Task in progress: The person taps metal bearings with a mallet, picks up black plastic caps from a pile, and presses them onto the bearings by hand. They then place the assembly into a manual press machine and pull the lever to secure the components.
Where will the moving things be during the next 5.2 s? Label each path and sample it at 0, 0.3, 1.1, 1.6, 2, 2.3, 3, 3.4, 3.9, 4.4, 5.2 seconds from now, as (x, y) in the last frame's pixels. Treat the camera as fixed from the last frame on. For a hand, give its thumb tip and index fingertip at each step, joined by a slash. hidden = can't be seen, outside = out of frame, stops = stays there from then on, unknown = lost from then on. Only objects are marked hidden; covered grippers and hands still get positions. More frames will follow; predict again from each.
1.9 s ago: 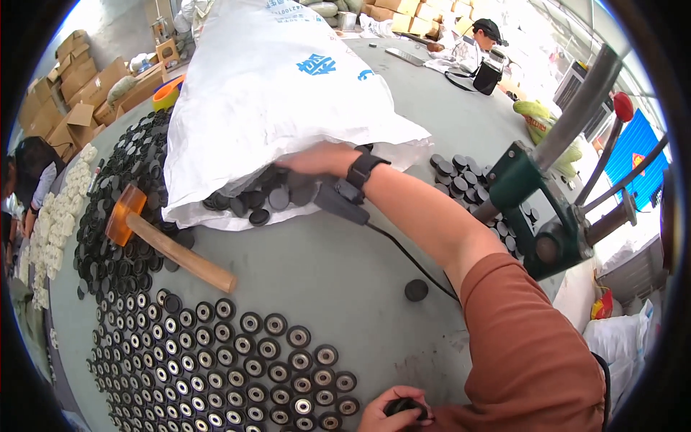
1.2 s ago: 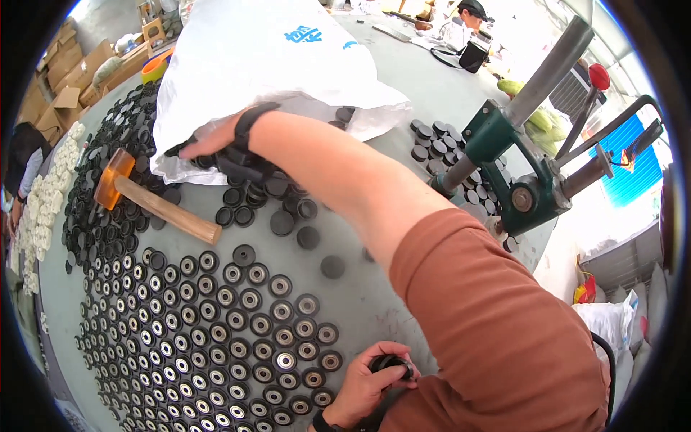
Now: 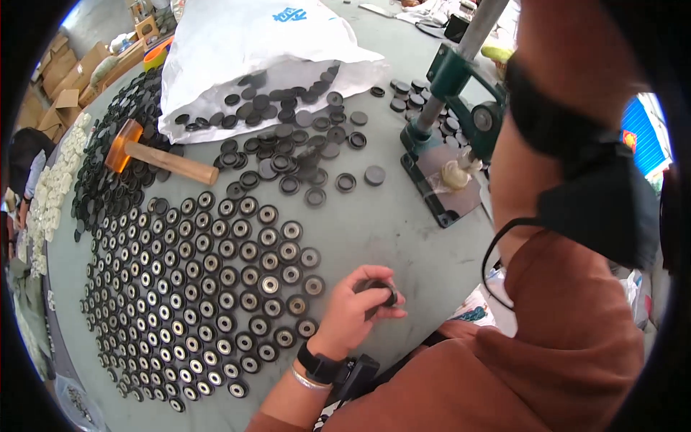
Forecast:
stack of black plastic caps: (377, 294) (379, 294) (368, 289) (376, 297) (398, 318) (399, 316) (397, 313) (398, 311) (392, 311) (351, 292) (358, 298)
black plastic cap: (235, 190) (235, 190) (235, 190) (233, 189) (316, 251) (335, 257) (320, 258) (319, 259) (319, 259) (387, 245) hidden
black-rimmed metal bearing: (310, 257) (310, 257) (310, 257) (310, 257) (310, 257) (310, 257) (321, 260) (320, 260) (319, 261) (387, 247) hidden
left hand: (386, 291)/(390, 274) (387, 291)/(391, 274) (361, 276)/(366, 263) (378, 291)/(387, 274) (406, 319)/(414, 307) (407, 317)/(415, 304) (404, 315)/(412, 300) (404, 313)/(413, 299) (401, 313)/(410, 298) (357, 281)/(366, 255) (360, 281)/(364, 258)
right hand: outside outside (291, 188)/(284, 180) (260, 191)/(240, 185) (315, 253)/(307, 241) (340, 260)/(326, 251) (317, 254)/(320, 242) (316, 255)/(330, 247) (321, 262)/(311, 234) (349, 232)/(337, 212) (300, 225)/(293, 216)

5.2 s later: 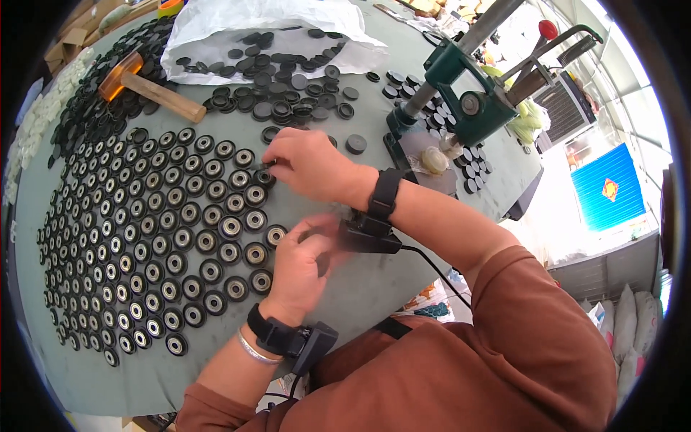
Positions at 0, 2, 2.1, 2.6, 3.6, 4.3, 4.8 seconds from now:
stack of black plastic caps: (323, 259) (310, 246) (306, 245) (302, 247) (314, 247) hidden hidden
black-rimmed metal bearing: (265, 177) (332, 194) (329, 195) (344, 192) hidden hidden hidden
black-rimmed metal bearing: (255, 194) (330, 230) (329, 227) hidden hidden (305, 217) (303, 219)
left hand: (328, 240)/(336, 218) (328, 234)/(321, 238) (327, 230)/(321, 234) (286, 212)/(310, 221) (333, 239)/(334, 240) (364, 268)/(362, 263) (364, 265)/(364, 262)
right hand: (276, 172)/(272, 162) (340, 215)/(333, 194) (341, 216)/(334, 196) (349, 222)/(342, 212) (314, 209)/(316, 198) (307, 218)/(308, 205) (308, 218)/(319, 201)

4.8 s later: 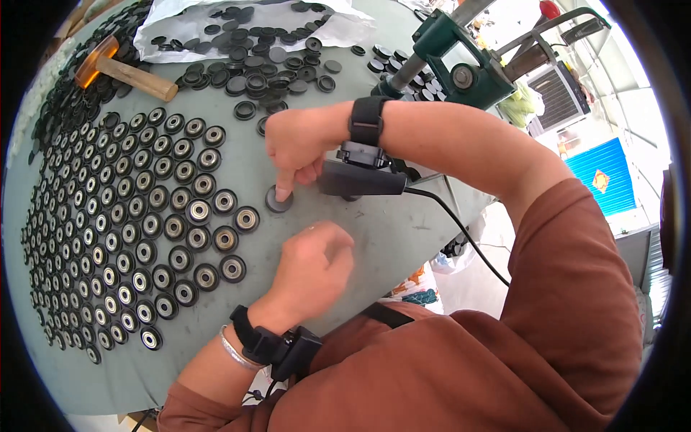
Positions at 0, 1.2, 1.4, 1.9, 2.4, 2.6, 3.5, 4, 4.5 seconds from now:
black-rimmed metal bearing: (279, 200) (348, 164) hidden hidden hidden hidden hidden hidden hidden
black-rimmed metal bearing: (246, 218) (246, 218) (246, 218) (251, 228) (252, 232) (250, 231) (267, 223) stops
left hand: (345, 249)/(345, 246) (282, 203)/(317, 200) (328, 231)/(347, 237) (360, 256)/(364, 266) (359, 258)/(363, 263) (359, 253)/(363, 259) (296, 211)/(362, 223) (360, 238)/(378, 252) (362, 241)/(373, 254)
right hand: (285, 198)/(297, 179) (323, 238)/(306, 214) (308, 191)/(298, 177) (247, 223)/(253, 212) (250, 232)/(264, 217) (255, 227)/(265, 210) (263, 197)/(254, 187) (212, 212)/(218, 195) (213, 210)/(220, 186)

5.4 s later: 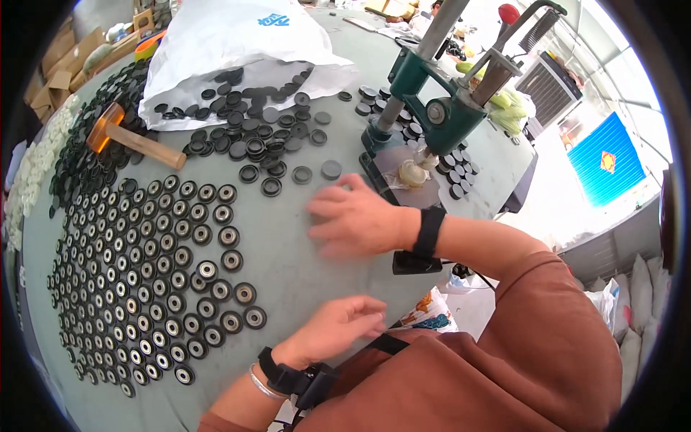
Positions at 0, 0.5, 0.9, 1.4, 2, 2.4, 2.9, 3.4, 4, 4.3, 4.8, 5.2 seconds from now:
black-rimmed metal bearing: (231, 260) (231, 260) (231, 260) (231, 260) (231, 260) (214, 242) (216, 245) (221, 246) (235, 247) (279, 255) hidden hidden
left hand: (377, 317)/(385, 310) (374, 315)/(383, 308) (371, 312)/(381, 307) (338, 282)/(360, 282) (329, 264)/(344, 265) (332, 263)/(347, 264) (336, 263)/(349, 265) (337, 262)/(351, 266) (320, 261)/(340, 259) (277, 253)/(312, 242) (276, 248)/(318, 251) (283, 247)/(321, 251)
right hand: (329, 249)/(316, 232) (286, 139)/(283, 133) (279, 159)/(282, 155) (299, 160)/(300, 148) (236, 226)/(231, 219) (225, 233)/(236, 223) (231, 231)/(246, 226) (241, 237)/(254, 228) (259, 251)/(245, 233) (306, 255)/(292, 239) (242, 186)/(233, 182) (250, 193)/(234, 189)

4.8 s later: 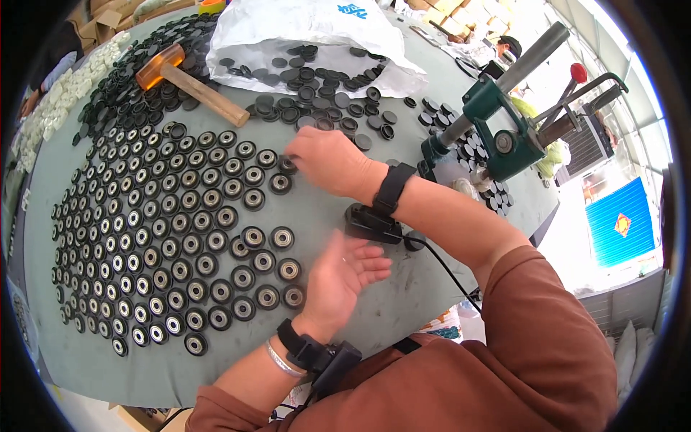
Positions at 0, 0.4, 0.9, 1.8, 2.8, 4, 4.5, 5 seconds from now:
left hand: (329, 231)/(368, 243) (336, 231)/(370, 243) (341, 236)/(371, 248) (359, 249)/(371, 249) (369, 260)/(374, 253) (368, 259)/(374, 254) unknown
right hand: (301, 162)/(291, 156) (306, 171)/(290, 163) (295, 182)/(298, 176) (286, 179)/(277, 172) (359, 190)/(358, 188) (308, 138)/(305, 126) (306, 131)/(302, 118) (322, 107)/(320, 104)

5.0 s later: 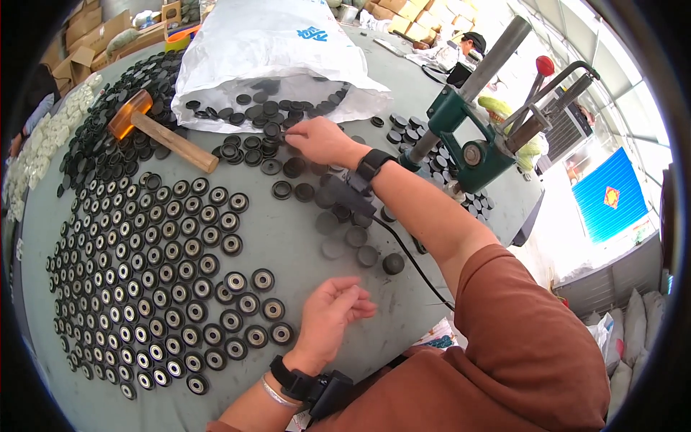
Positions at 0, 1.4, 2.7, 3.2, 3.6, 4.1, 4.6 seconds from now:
right hand: (288, 142)/(286, 138) (250, 187)/(245, 181) (294, 209)/(287, 203) (315, 318)/(292, 294) (315, 199)/(308, 185) (273, 149)/(284, 129) (312, 99)/(314, 93)

